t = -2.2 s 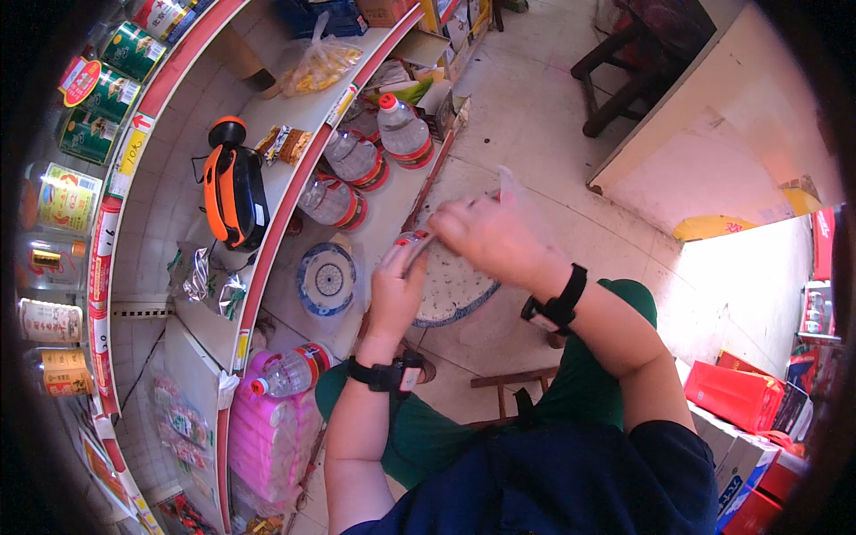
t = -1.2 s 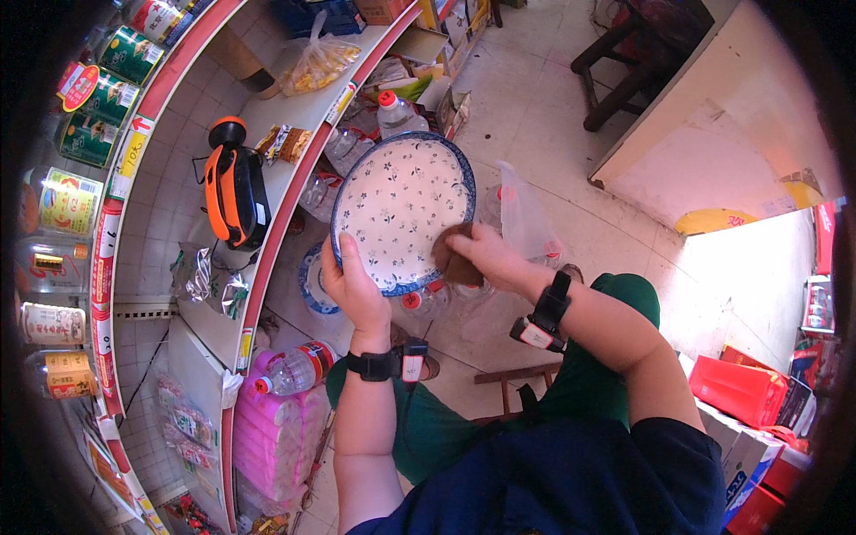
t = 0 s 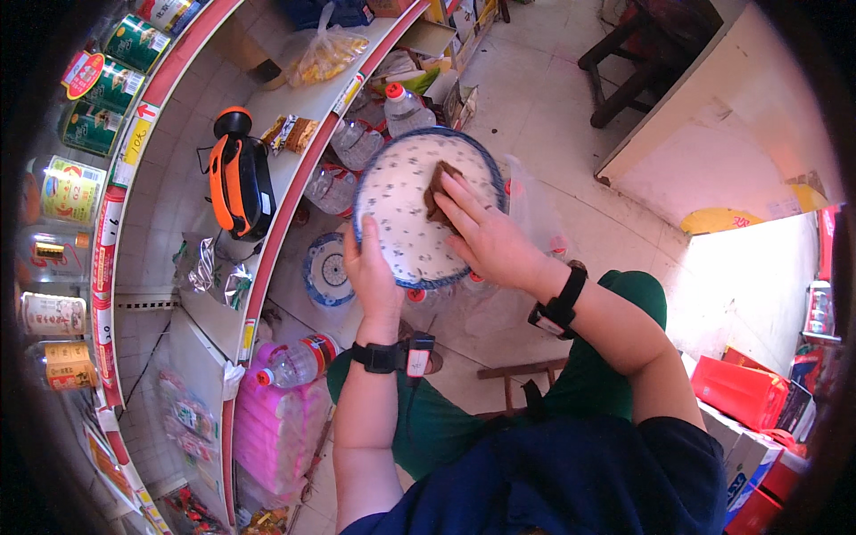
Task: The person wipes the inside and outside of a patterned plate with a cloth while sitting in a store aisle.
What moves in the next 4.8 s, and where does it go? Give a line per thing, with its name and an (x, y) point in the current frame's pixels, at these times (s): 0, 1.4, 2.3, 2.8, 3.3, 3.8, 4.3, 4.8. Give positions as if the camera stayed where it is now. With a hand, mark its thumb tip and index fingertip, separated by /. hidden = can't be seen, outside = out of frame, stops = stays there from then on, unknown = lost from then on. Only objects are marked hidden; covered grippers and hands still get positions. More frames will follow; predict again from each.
blue-rimmed plate with small flower sprigs: (428, 209) (438, 239) (465, 269) (419, 222) (459, 243) (467, 266) (434, 209) (415, 181)
brown cloth: (443, 194) (440, 200) (469, 232) (471, 216) (491, 215) (483, 228) (486, 182) (471, 206)
left hand: (361, 220)/(369, 207) (384, 222)/(389, 214) (435, 242)/(431, 227) (360, 233)/(367, 218) (410, 241)/(397, 222) (434, 243)/(431, 238) (370, 219)/(382, 205) (359, 211)/(374, 189)
right hand: (453, 244)/(436, 205) (462, 216)/(454, 204) (467, 229)/(465, 208) (477, 197)/(480, 190) (488, 199)/(493, 190) (478, 221)/(476, 204) (490, 158)/(489, 160) (482, 178)/(474, 170)

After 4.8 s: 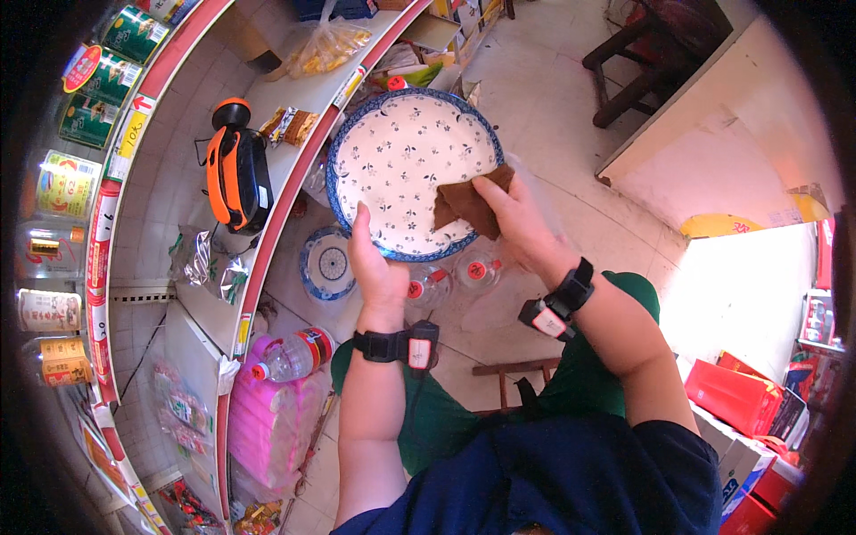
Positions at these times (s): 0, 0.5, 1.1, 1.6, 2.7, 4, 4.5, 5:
blue-rimmed plate with small flower sprigs: (415, 175) (449, 222) (429, 175) (418, 156) (447, 201) (443, 213) (421, 192) (456, 239)
brown cloth: (471, 202) (493, 187) (485, 175) (459, 198) (501, 190) (428, 165) (494, 158) (436, 179)
left hand: (356, 206)/(373, 183) (391, 208)/(401, 200) (362, 195)/(384, 175) (374, 195)/(396, 172) (439, 257)/(449, 226) (447, 245)/(439, 218) (401, 237)/(387, 203) (422, 246)/(423, 219)
right hand: (482, 174)/(474, 166) (484, 177)/(489, 173) (489, 156)/(480, 157) (466, 188)/(457, 176) (495, 169)/(495, 182) (453, 205)/(440, 173) (480, 165)/(480, 140) (457, 213)/(431, 181)

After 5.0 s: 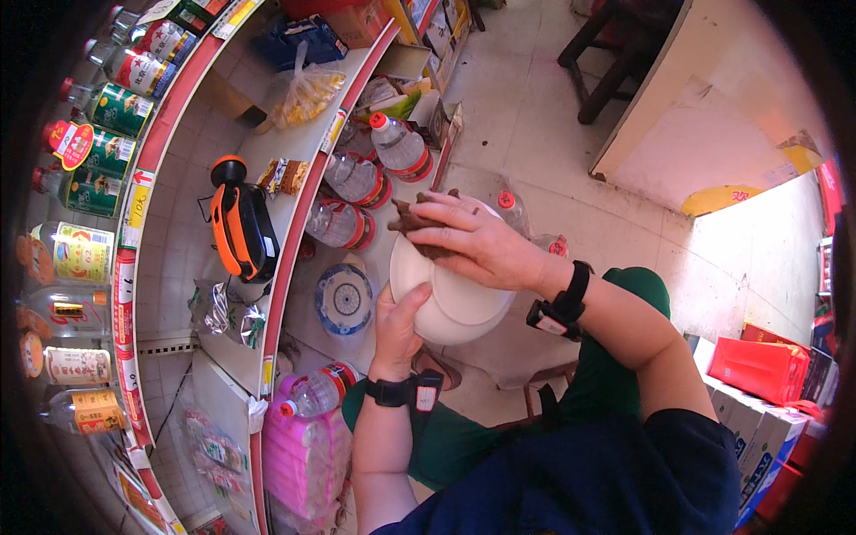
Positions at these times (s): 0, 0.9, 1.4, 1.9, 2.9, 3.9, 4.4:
blue-rimmed plate with small flower sprigs: (452, 274) (425, 252) (454, 265) (423, 254) (278, 366) (227, 411) (228, 410)
brown cloth: (423, 225) (422, 215) (414, 244) (473, 202) (493, 295) (509, 294) (501, 285)
left hand: (421, 286)/(420, 260) (394, 266)/(396, 244) (405, 266)/(414, 247) (393, 276)/(391, 253) (331, 437)/(309, 420) (250, 420)/(243, 418) (345, 333)/(345, 330)
right hand: (447, 252)/(418, 228) (446, 253)/(427, 215) (438, 269)/(416, 242) (478, 197)/(469, 191) (499, 275)/(476, 283) (527, 284)/(505, 279) (505, 268)/(492, 266)

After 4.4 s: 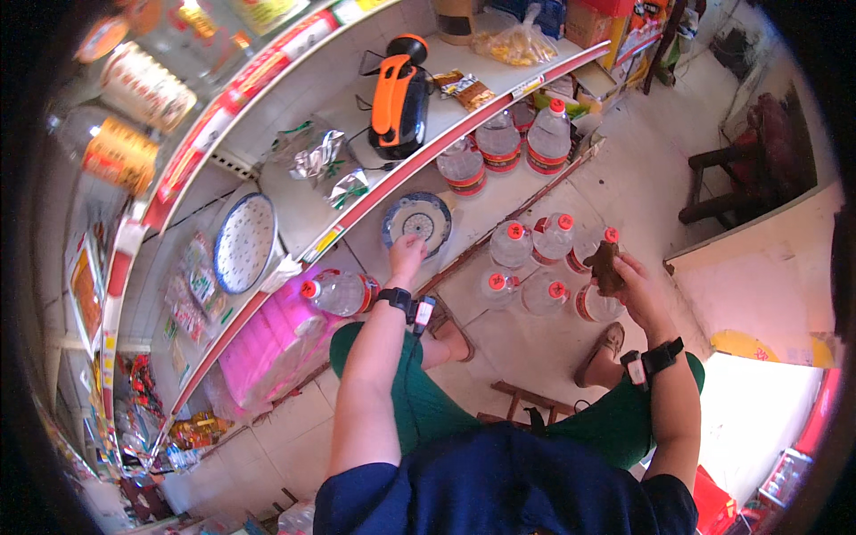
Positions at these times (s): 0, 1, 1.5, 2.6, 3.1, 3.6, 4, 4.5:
brown cloth: (605, 267) (603, 266) (622, 252) (584, 200) (603, 196) (585, 207) (588, 193) (602, 219)
blue and white plate with central medallion: (417, 225) (421, 226) (487, 217) (570, 241) (572, 250) (555, 257) (561, 258) (549, 224)
left hand: (424, 234)/(425, 232) (415, 249)/(414, 250) (447, 243)/(450, 233) (547, 196)/(550, 197) (551, 205)/(550, 212) (555, 221)/(551, 212) (560, 226)/(558, 214) (525, 198)/(525, 186)
right hand: (619, 256)/(604, 250) (616, 258)/(602, 254) (632, 244)/(617, 240) (583, 221)/(584, 206) (602, 211)/(607, 191) (581, 222)/(580, 196) (584, 224)/(586, 200) (602, 207)/(609, 207)

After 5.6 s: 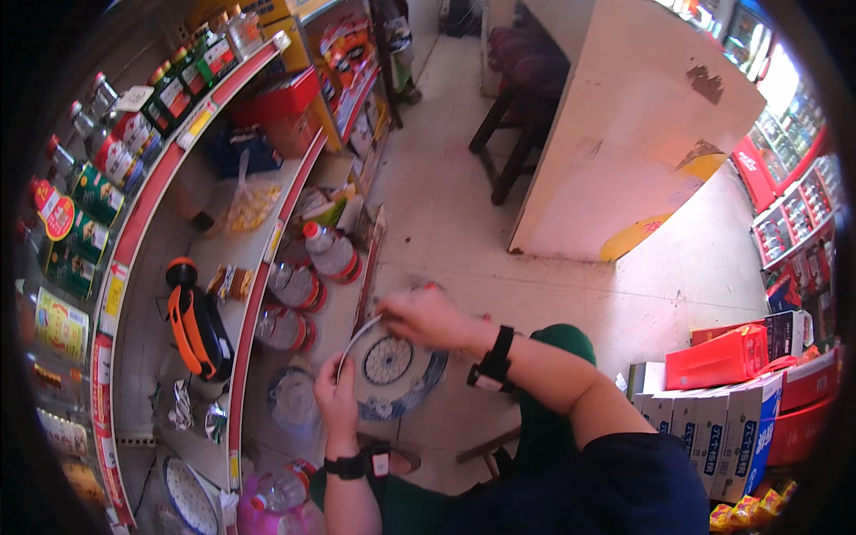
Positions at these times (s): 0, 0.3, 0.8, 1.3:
brown cloth: (389, 321) (391, 301) (284, 324) (325, 297)
blue and white plate with central medallion: (388, 361) (362, 342) (240, 296) (278, 314)
left hand: (347, 366)/(348, 361) (309, 355)/(310, 345) (203, 331)/(206, 317) (236, 329)/(239, 319)
right hand: (391, 326)/(383, 310) (380, 294)/(380, 280) (282, 311)/(286, 309) (313, 286)/(320, 264)

